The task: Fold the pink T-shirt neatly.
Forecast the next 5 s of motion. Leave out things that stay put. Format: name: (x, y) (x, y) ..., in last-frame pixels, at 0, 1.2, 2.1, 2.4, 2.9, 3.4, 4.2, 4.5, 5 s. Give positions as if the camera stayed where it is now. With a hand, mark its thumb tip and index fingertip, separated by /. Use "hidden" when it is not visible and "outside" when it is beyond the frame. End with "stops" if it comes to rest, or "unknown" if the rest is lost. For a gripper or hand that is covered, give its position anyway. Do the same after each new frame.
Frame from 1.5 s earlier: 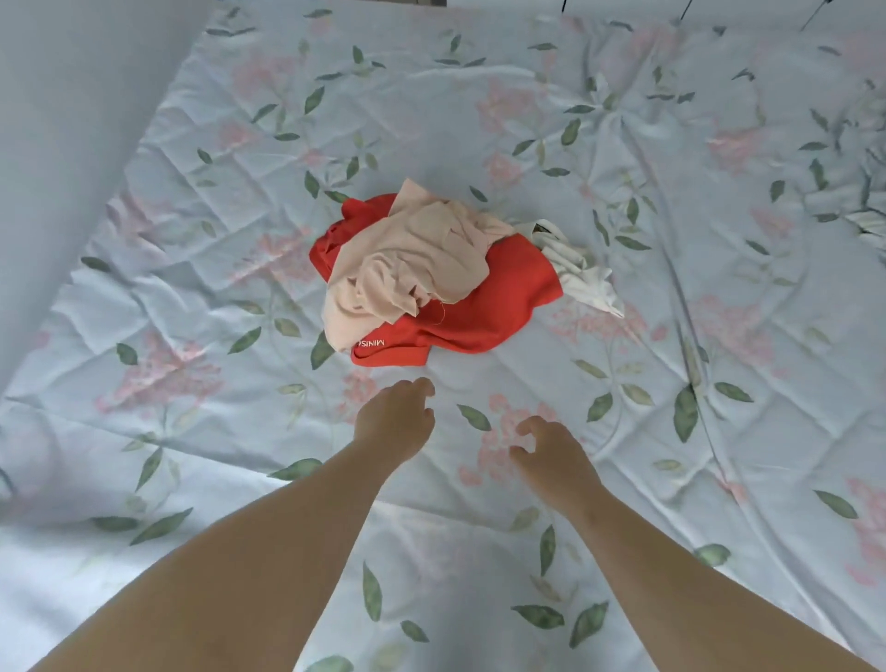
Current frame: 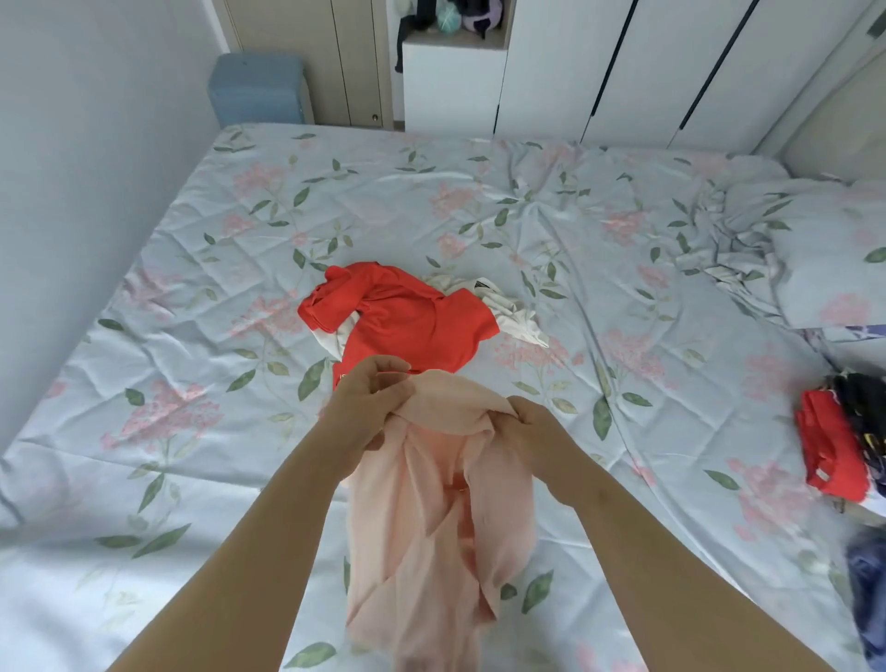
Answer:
pink T-shirt with dog print: (440, 506) (669, 486) (650, 513) (637, 526) (666, 505) (641, 489) (661, 517) (667, 494) (642, 497)
left hand: (409, 382)/(411, 370) (714, 410)/(710, 405) (725, 448)/(746, 435) (667, 447)/(634, 416) (741, 405)/(775, 423) (808, 382)/(869, 423) (739, 422)/(775, 419) (752, 443)/(738, 379) (686, 352)/(727, 371)
right hand: (493, 412)/(486, 426) (793, 474)/(758, 450) (749, 502)/(733, 480) (793, 461)/(777, 468) (789, 475)/(766, 410) (714, 484)/(687, 441) (777, 478)/(818, 478) (841, 397)/(822, 397) (758, 476)/(738, 486)

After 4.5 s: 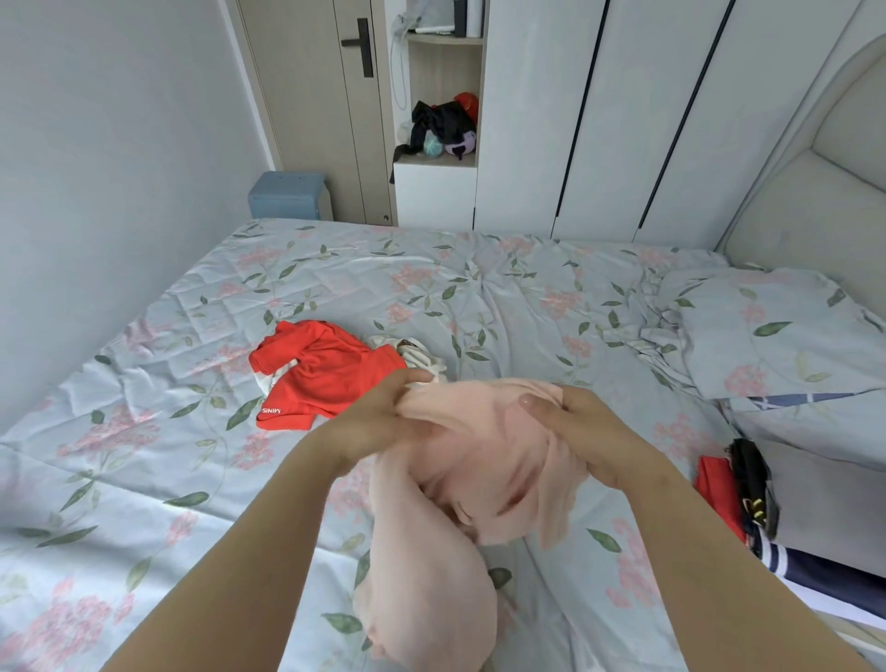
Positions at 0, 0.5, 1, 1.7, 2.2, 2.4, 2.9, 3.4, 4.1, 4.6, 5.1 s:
pink T-shirt with dog print: (454, 506) (443, 512) (455, 519) (438, 526) (437, 493) (448, 492) (443, 457) (471, 362) (486, 276) (456, 370) (472, 522)
left hand: (442, 429)/(443, 380) (408, 358)/(451, 378) (480, 430)/(441, 344) (472, 443)/(468, 381) (458, 351)/(441, 347) (469, 350)/(450, 363) (386, 271)/(366, 299) (318, 152)/(333, 168) (288, 46)/(305, 61) (229, 103)/(248, 130) (376, 283)/(378, 301)
right hand: (518, 396)/(506, 397) (479, 471)/(472, 483) (485, 387)/(485, 391) (476, 408)/(471, 417) (505, 388)/(509, 405) (491, 368)/(498, 380) (562, 406)/(558, 420) (590, 195)/(592, 206) (702, 81)/(718, 89) (776, 151)/(821, 159) (688, 349)/(704, 350)

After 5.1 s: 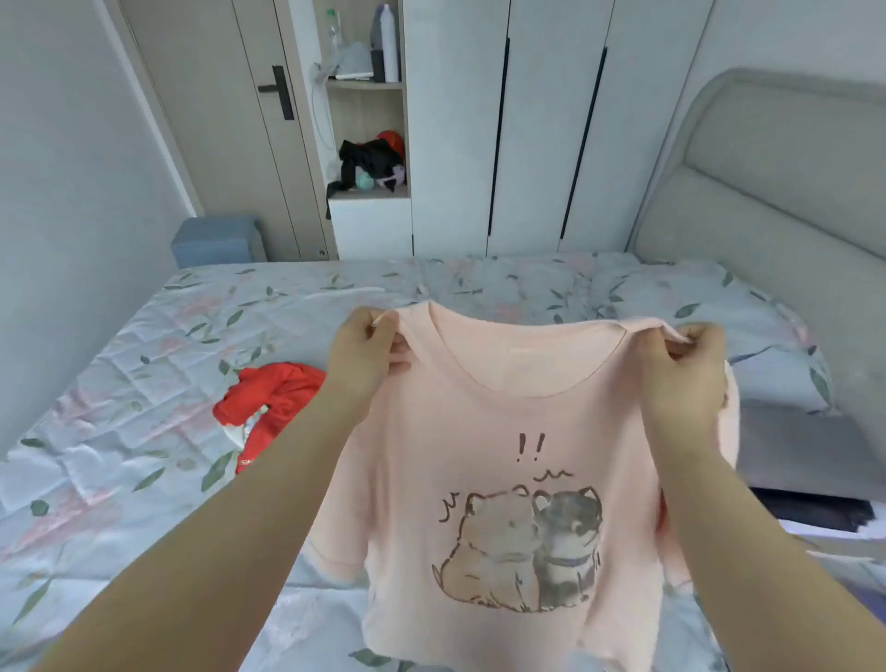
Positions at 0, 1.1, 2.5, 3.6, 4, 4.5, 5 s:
pink T-shirt with dog print: (515, 506) (502, 487) (492, 493) (503, 499) (502, 500) (501, 500) (507, 472)
left hand: (387, 311)/(394, 327) (411, 442)/(402, 435) (441, 444)/(440, 419) (513, 468)/(499, 446) (514, 463)/(502, 440) (537, 633)/(530, 590) (488, 503)/(488, 494)
right hand: (657, 329)/(668, 329) (487, 466)/(489, 441) (482, 483)/(479, 457) (637, 477)/(647, 483) (621, 496)/(635, 512) (599, 595)/(602, 599) (605, 532)/(598, 545)

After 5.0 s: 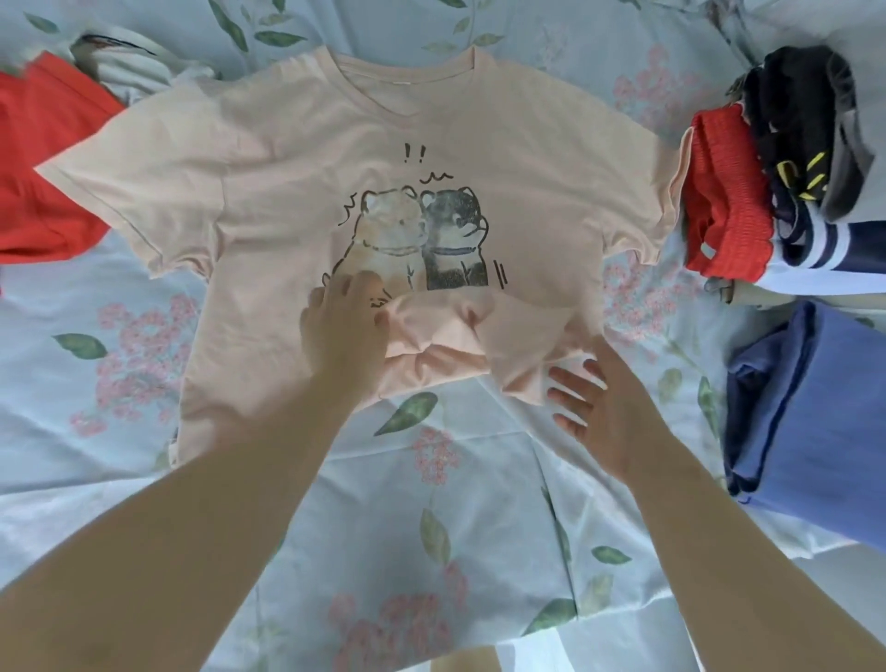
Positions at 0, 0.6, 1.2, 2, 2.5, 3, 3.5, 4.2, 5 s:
pink T-shirt with dog print: (401, 249) (398, 256) (399, 340) (424, 398) (403, 378) (384, 383) (367, 404) (399, 387) (421, 403)
left hand: (373, 310)/(374, 291) (377, 377)/(385, 352) (421, 428)/(436, 427) (445, 620)/(442, 615) (293, 534)/(320, 521) (145, 633)/(102, 635) (174, 611)/(175, 614) (365, 617)/(360, 610) (459, 610)/(433, 549)
right hand: (581, 339)/(565, 355) (534, 341)/(524, 350) (641, 527)/(655, 539) (643, 617)/(646, 564) (487, 605)/(490, 525) (437, 597)/(464, 531) (412, 615)/(414, 643) (519, 581)/(527, 590) (611, 595)/(629, 537)

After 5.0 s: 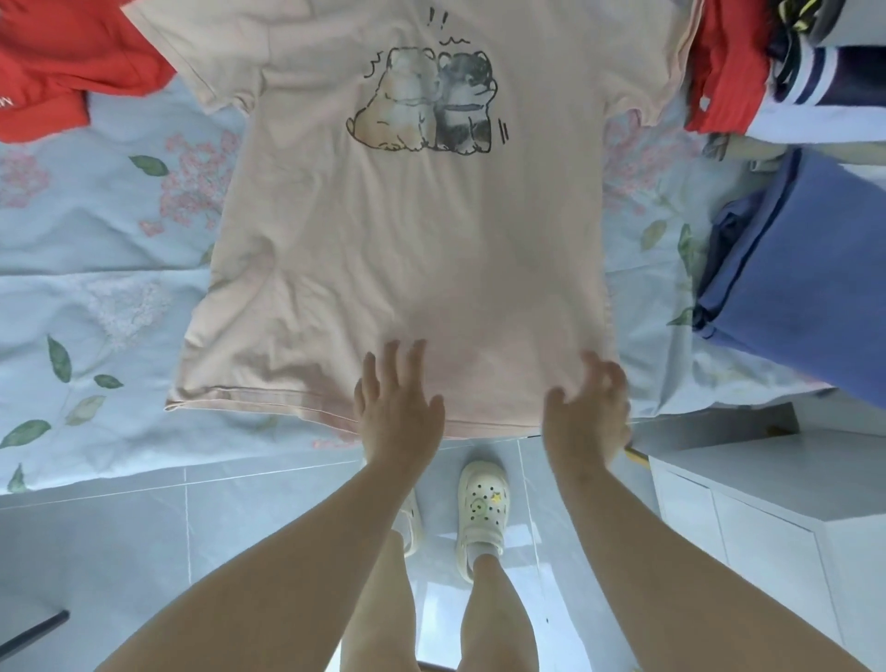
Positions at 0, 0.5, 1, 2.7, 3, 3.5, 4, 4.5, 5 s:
pink T-shirt with dog print: (415, 201) (407, 175) (382, 151) (431, 143) (434, 119) (427, 123) (442, 118) (433, 122) (382, 110)
left hand: (434, 389)/(418, 340) (336, 306)/(339, 276) (223, 115)/(209, 110) (482, 114)/(443, 63) (462, 84)/(440, 65) (522, 35)/(538, 35) (603, 68)/(559, 46) (554, 52)/(553, 43) (389, 5)/outside
right hand: (566, 388)/(590, 347) (428, 307)/(428, 267) (325, 124)/(342, 87) (640, 91)/(651, 85) (549, 17)/outside (590, 125)/(595, 124) (580, 130)/(593, 125) (566, 135)/(590, 126) (387, 77)/(387, 40)

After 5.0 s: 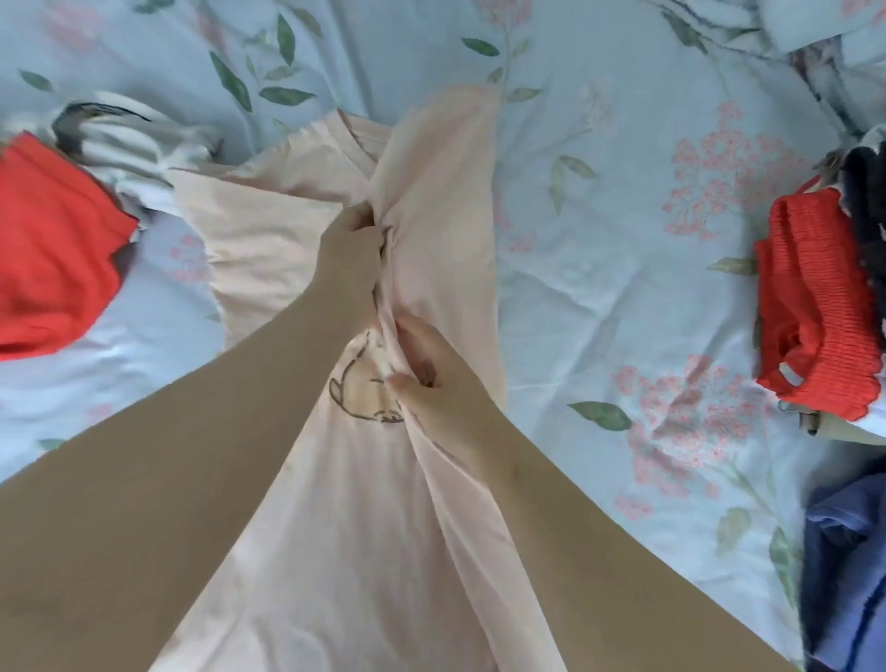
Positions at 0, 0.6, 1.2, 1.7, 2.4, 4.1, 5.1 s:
pink T-shirt with dog print: (381, 402) (315, 419) (327, 460) (282, 524) (283, 573) (287, 589) (311, 503)
left hand: (382, 249)/(405, 213) (240, 227)/(215, 158) (282, 378)/(294, 371) (234, 509)/(220, 449) outside outside (173, 469)/(170, 479)
right hand: (388, 380)/(383, 313) (278, 439)/(288, 370) (361, 523)/(378, 519) outside/(217, 666) outside outside (394, 618)/(447, 595)

